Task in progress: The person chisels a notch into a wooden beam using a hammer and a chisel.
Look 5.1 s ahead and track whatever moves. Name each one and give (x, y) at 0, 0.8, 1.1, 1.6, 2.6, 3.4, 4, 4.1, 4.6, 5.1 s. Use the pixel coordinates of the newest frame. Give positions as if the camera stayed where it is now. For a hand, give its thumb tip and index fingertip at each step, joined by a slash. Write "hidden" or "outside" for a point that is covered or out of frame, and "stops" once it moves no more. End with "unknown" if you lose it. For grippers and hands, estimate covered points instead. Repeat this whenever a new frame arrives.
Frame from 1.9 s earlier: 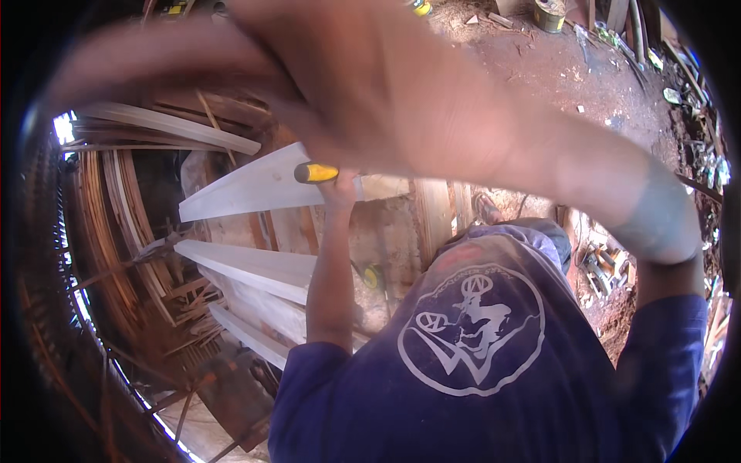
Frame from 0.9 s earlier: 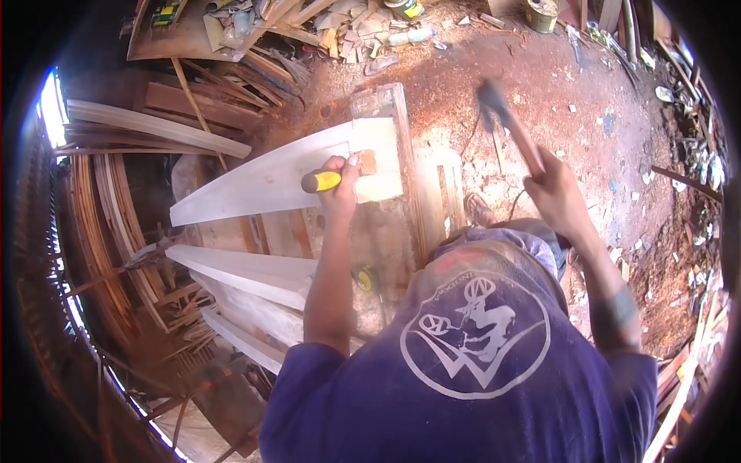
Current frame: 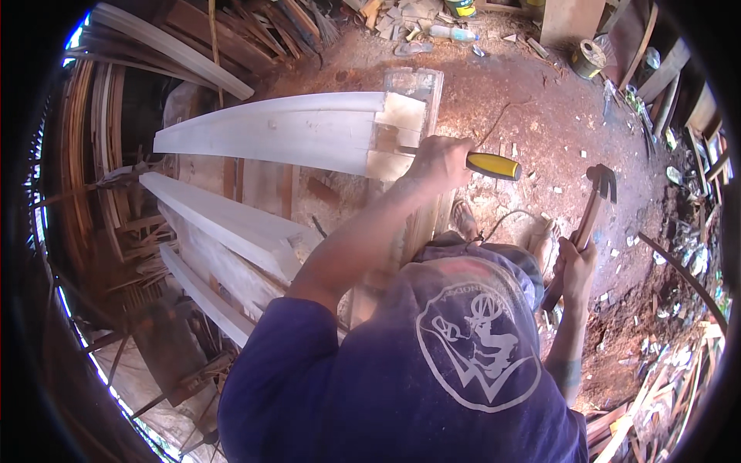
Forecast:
claw hammer with wooden handle: (588, 218) (634, 237) (540, 204) (555, 206) (585, 223) (578, 208) (646, 252) (643, 275) (599, 215) (586, 210)
chisel with yellow and black handle: (470, 160) (464, 152) (461, 167) (456, 163) (469, 152) (467, 146) (468, 146) (466, 138) (410, 123) (468, 154)
left hand: (466, 160)/(468, 154) (461, 158)/(462, 146) (453, 167)/(456, 159) (451, 164)/(454, 153) (470, 156)/(470, 153) (469, 151)/(468, 140) (464, 152)/(466, 141) (463, 146)/(464, 134) (420, 121)/(417, 119) (473, 154)/(474, 149)
right hand: (565, 237)/(567, 242) (605, 232)/(604, 236) (532, 225)/(532, 222) (539, 225)/(541, 223) (560, 232)/(565, 240) (555, 227)/(556, 224) (627, 235)/(623, 244) (632, 246)/(624, 250) (578, 224)/(581, 229) (561, 222)/(565, 231)

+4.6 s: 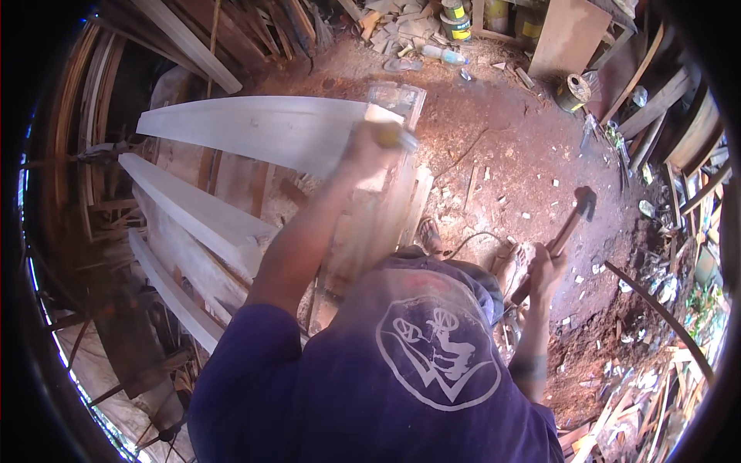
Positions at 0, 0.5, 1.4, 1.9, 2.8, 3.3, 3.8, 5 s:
claw hammer with wooden handle: (563, 237) (549, 232) (502, 220) (496, 220) (478, 214) (558, 239) (535, 227) (491, 129)
chisel with yellow and black handle: (386, 137) (437, 170) (440, 155) (433, 155) (429, 160) (283, 124) (295, 131) (338, 117)
left hand: (396, 135)/(393, 134) (442, 171)/(444, 167) (443, 162)/(444, 150) (429, 157)/(435, 151) (422, 160)/(426, 151) (297, 103)/(299, 119) (309, 106)/(312, 127) (359, 117)/(350, 130)
right hand: (541, 245)/(544, 250) (524, 242)/(527, 250) (488, 235)/(491, 237) (483, 240)/(487, 242) (467, 239)/(475, 239) (537, 246)/(541, 251) (512, 240)/(518, 247) (503, 176)/(513, 166)

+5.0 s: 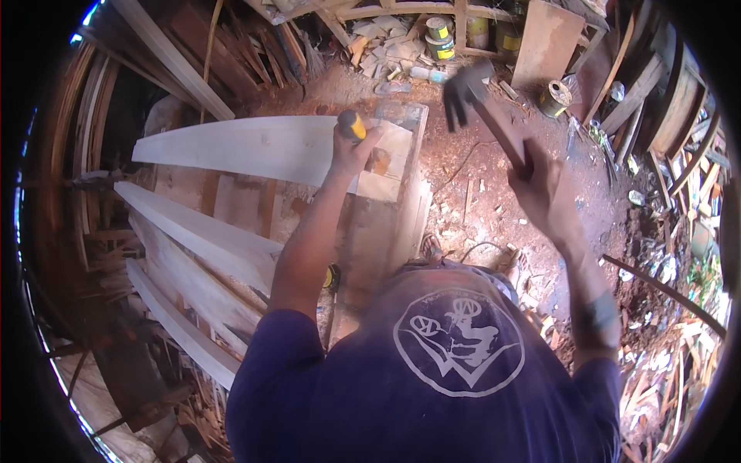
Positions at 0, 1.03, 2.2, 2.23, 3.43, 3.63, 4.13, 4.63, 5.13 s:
claw hammer with wooden handle: (501, 130) (475, 131) (401, 120) (410, 114) (398, 133) (396, 136) (399, 126) (389, 162) (523, 172)
chisel with yellow and black handle: (357, 131) (360, 161) (348, 136) (351, 137) (341, 141) (344, 143) (345, 146) (350, 143) (351, 150)
left hand: (376, 130)/(368, 142) (388, 155)/(378, 162) (371, 130)/(361, 146) (374, 135)/(364, 150) (364, 132)/(354, 149) (365, 130)/(358, 146) (367, 138)/(360, 152) (375, 142)/(365, 150) (377, 144)/(368, 156)
right hand: (515, 169)/(522, 159) (493, 174)/(490, 156) (458, 156)/(448, 135) (466, 155)/(457, 135) (462, 50)/(466, 30) (446, 144)/(437, 122) (440, 143)/(440, 119) (436, 181)/(424, 163) (511, 195)/(516, 196)

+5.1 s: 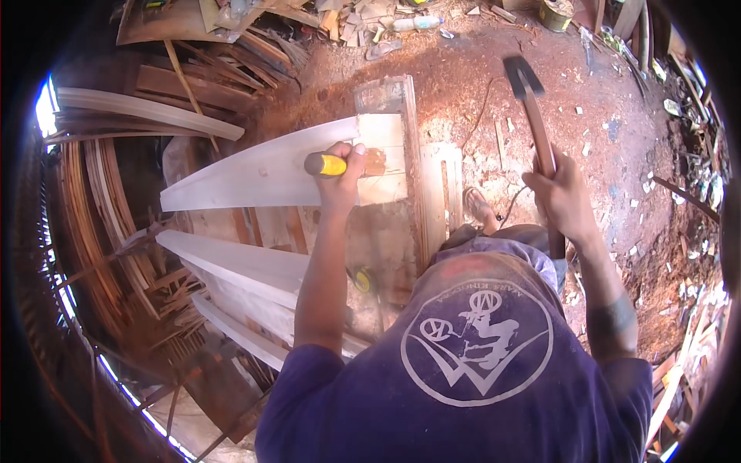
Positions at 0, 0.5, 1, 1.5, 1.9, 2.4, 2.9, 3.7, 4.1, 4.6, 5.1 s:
claw hammer with wooden handle: (541, 139) (585, 159) (505, 131) (348, 159) (359, 158) (495, 97) (459, 100) (402, 109) (524, 86) hidden hidden
chisel with yellow and black handle: (337, 166) (315, 142) (331, 159) (327, 156) (327, 158) (318, 186) (322, 160) (335, 147) (320, 140) (338, 144) (338, 130)
left hand: (362, 149)/(358, 164) (335, 128)/(334, 147) (349, 137)/(346, 156) (347, 139)/(346, 155) (349, 138)/(348, 154) (331, 163)/(340, 175) (340, 139)/(341, 156) (356, 144)/(356, 158) (342, 133)/(345, 150) (353, 134)/(351, 148) (356, 126)/(352, 136)
right hand: (531, 174)/(539, 171) (567, 189)/(574, 193) (527, 167)/(533, 159) (421, 161)/(400, 132) (427, 167)/(417, 146) (511, 152)/(514, 134) outside (463, 155)/(452, 132) (519, 139)/(531, 134) (348, 15)/outside (281, 21)/outside

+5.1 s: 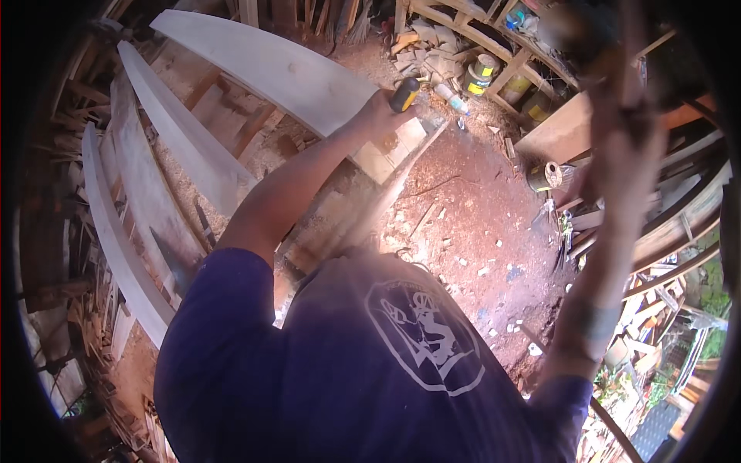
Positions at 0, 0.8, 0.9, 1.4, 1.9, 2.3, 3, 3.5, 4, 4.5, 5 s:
claw hammer with wooden handle: (632, 64) (546, 195) (545, 196) (488, 129) (499, 77) (476, 102) (456, 154) (502, 251) (502, 251) (504, 273) (498, 273)
chisel with yellow and black handle: (402, 101) (363, 145) (361, 125) (385, 111) (382, 108) (379, 109) (391, 113) (389, 108) (357, 169) (452, 210) (451, 191)
left hand: (418, 111)/(401, 113) (394, 136)/(383, 143) (397, 122)/(385, 131) (413, 119)/(400, 121) (403, 117)/(399, 112) (398, 119)/(394, 114) (412, 121)/(405, 123) (414, 113)/(402, 114) (386, 167)/(376, 169) (449, 212)/(458, 204) (448, 196)/(463, 185)
right hand: (578, 88)/(584, 104) (524, 216)/(530, 223) (523, 215)/(529, 223) (509, 173)/(513, 159) (506, 146)/(514, 115) (489, 156)/(501, 127) (473, 194)/(476, 167) (487, 265)/(490, 266) (482, 263)/(487, 271) (482, 284)/(484, 290) (479, 282)/(480, 287)

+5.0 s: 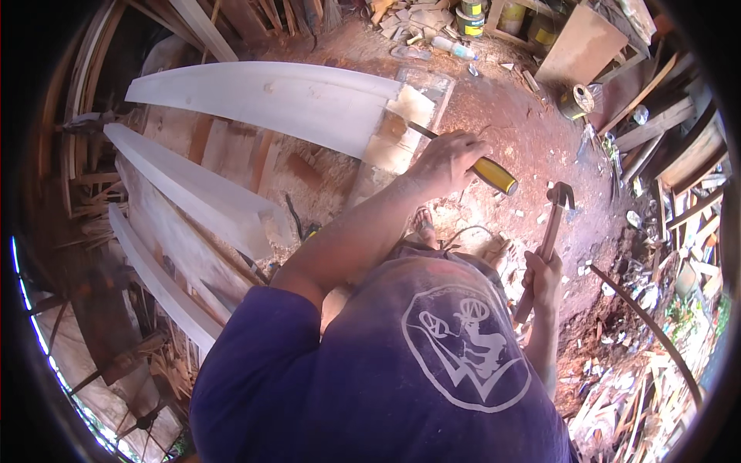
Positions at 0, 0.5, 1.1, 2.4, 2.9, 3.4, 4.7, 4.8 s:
claw hammer with wooden handle: (550, 237) (553, 247) (602, 263) (536, 220) (552, 230) (549, 221) (557, 255) (558, 255)
chisel with yellow and black handle: (475, 163) (475, 161) (474, 151) (460, 145) (455, 153) (431, 149) (468, 172) (469, 168)
left hand: (473, 169)/(484, 153) (471, 169)/(484, 149) (475, 158)/(478, 146) (464, 152)/(463, 140) (456, 159)/(457, 146) (430, 140)/(433, 136) (466, 176)/(466, 168) (466, 173)/(468, 165)
right hand: (532, 252)/(534, 257) (533, 258)/(535, 264) (581, 257)/(579, 262) (518, 237)/(519, 234) (521, 239)/(522, 232) (527, 237)/(531, 235) (535, 261)/(535, 265) (536, 261)/(537, 265)

